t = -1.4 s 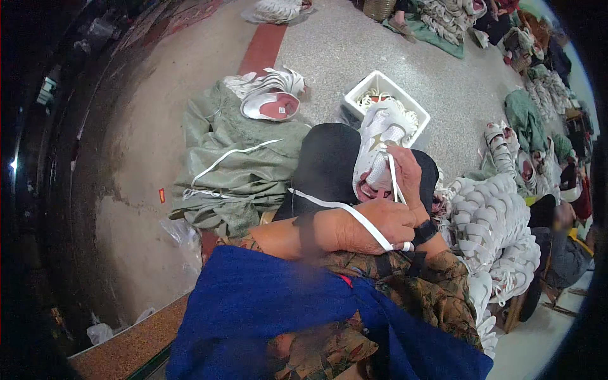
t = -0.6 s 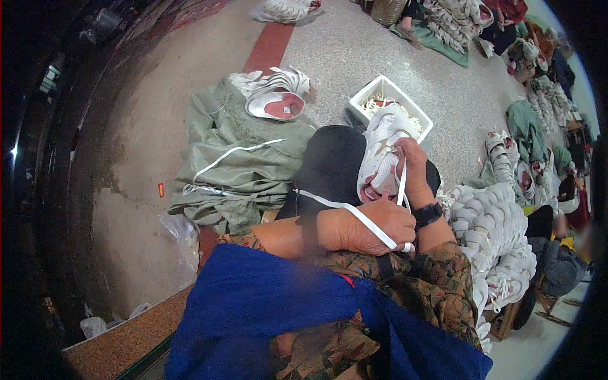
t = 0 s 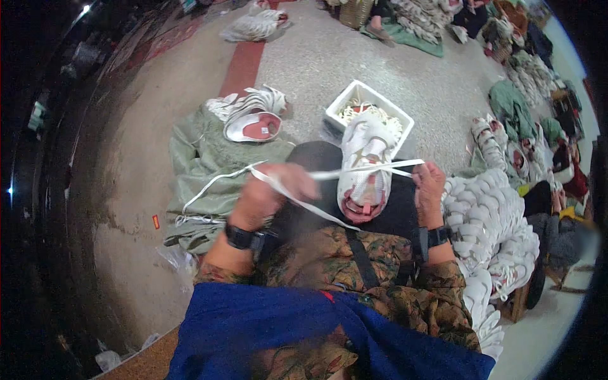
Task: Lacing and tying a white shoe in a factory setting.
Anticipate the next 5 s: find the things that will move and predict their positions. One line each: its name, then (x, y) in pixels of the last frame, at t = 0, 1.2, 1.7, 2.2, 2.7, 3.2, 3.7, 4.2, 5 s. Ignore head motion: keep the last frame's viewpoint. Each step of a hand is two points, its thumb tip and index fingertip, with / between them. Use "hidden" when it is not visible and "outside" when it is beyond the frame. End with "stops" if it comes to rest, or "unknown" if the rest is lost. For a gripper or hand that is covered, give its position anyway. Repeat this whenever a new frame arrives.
left hand: (281, 182)/(291, 201) (335, 166)/(337, 165) (233, 156)/(235, 153) (174, 203)/(174, 206) (314, 204)/(308, 207) (345, 158)/(343, 163) (347, 161)/(344, 166) (354, 161)/(351, 166) (352, 160)/(345, 163)
right hand: (419, 164)/(414, 170) (396, 180)/(393, 174) (478, 197)/(478, 193) (521, 240)/(521, 243) (402, 201)/(406, 202) (383, 167)/(385, 170) (378, 168)/(385, 171) (377, 180)/(383, 178) (364, 178)/(363, 166)

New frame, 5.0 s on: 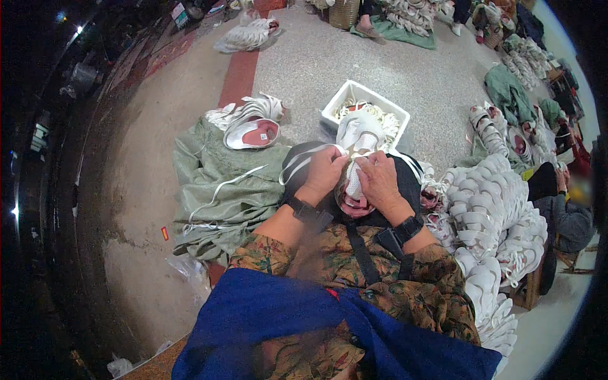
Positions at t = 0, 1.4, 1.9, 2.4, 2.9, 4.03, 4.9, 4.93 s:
white sneaker with pink lining: (357, 161) (359, 149) (360, 147) (360, 157) (369, 161) (359, 165) stops
flat white shoelace: (356, 156) (340, 152) (340, 153) (359, 156) (380, 163) (360, 167) stops
left hand: (347, 157)/(340, 160) (343, 164)/(338, 162) (340, 163)/(338, 161) (340, 164)/(336, 161) (357, 180)/(358, 176) (188, 202)/(187, 205) (341, 155)/(342, 161) (340, 155)/(343, 160)
right hand: (360, 173)/(358, 162) (355, 167)/(356, 167) (350, 170)/(353, 169) (363, 198)/(365, 193) (438, 171)/(430, 181) (481, 210)/(481, 215) (383, 156)/(379, 154) (382, 156)/(378, 156)

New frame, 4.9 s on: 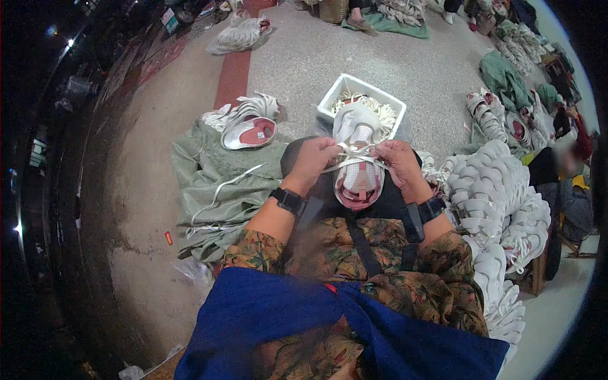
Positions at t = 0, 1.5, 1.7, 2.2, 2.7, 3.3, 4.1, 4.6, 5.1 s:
left hand: (337, 148)/(340, 153) (284, 158)/(283, 155) (318, 170)/(312, 158) (351, 158)/(347, 147) (344, 156)/(344, 146) (270, 168)/(270, 165) (210, 224)/(206, 227) (295, 193)/(288, 199) (349, 149)/(348, 146)
right hand: (380, 147)/(375, 147) (443, 173)/(444, 171) (407, 180)/(413, 163) (375, 160)/(373, 144) (380, 153)/(376, 144) (426, 174)/(424, 172) (499, 207)/(500, 207) (409, 182)/(413, 182) (372, 178)/(375, 162)

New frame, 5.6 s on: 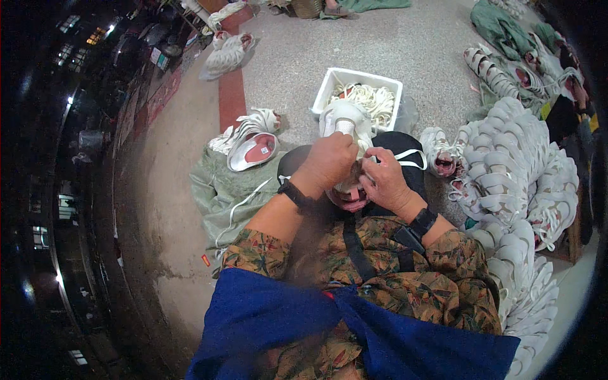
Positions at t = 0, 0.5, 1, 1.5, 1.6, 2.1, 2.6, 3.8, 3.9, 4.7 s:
flat white shoelace: (362, 150) (353, 151) (343, 155) (340, 156) (341, 154) (350, 151) (353, 149) (346, 150) stops
left hand: (349, 157)/(348, 154) (342, 151)/(338, 144) (317, 166)/(314, 169) (310, 177)/(308, 167) (300, 173)/(299, 164) (233, 210)/(232, 208) (231, 241)/(229, 242) (325, 156)/(328, 159) (324, 156)/(328, 159) (330, 155)/(332, 161)
right hand: (366, 177)/(366, 168) (364, 175)/(365, 156) (363, 163)/(359, 147) (365, 152)/(365, 150) (365, 149)/(368, 148) (454, 148)/(458, 151) (515, 169)/(517, 171) (368, 151)/(375, 151) (366, 152)/(373, 151) (364, 164)/(367, 161)

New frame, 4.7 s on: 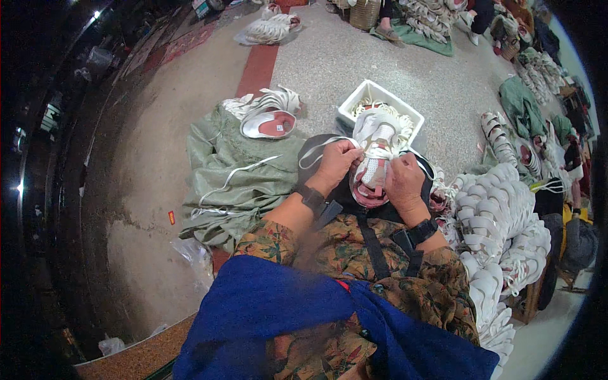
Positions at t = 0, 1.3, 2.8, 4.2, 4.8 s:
flat white shoelace: (376, 152) (368, 147) (389, 158) (385, 149) (378, 155)
left hand: (361, 151)/(361, 158) (369, 164)/(363, 163) (387, 165)/(391, 156) (386, 168)/(382, 167) (364, 171)/(363, 173)
right hand: (390, 170)/(393, 168) (375, 163)/(374, 159) (398, 160)/(398, 158) (396, 165)/(399, 168) (396, 166)/(397, 160)

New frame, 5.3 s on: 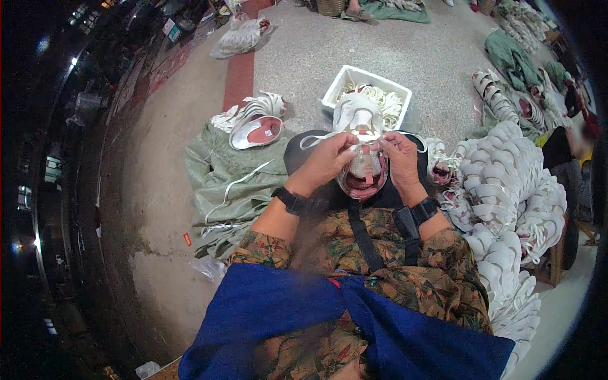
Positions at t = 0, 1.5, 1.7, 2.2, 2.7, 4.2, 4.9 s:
left hand: (353, 155)/(357, 148) (358, 155)/(359, 154) (356, 152)/(357, 152) (360, 150)/(364, 149) (363, 157)/(368, 151) (327, 115)/(327, 118) (331, 115)/(330, 116)

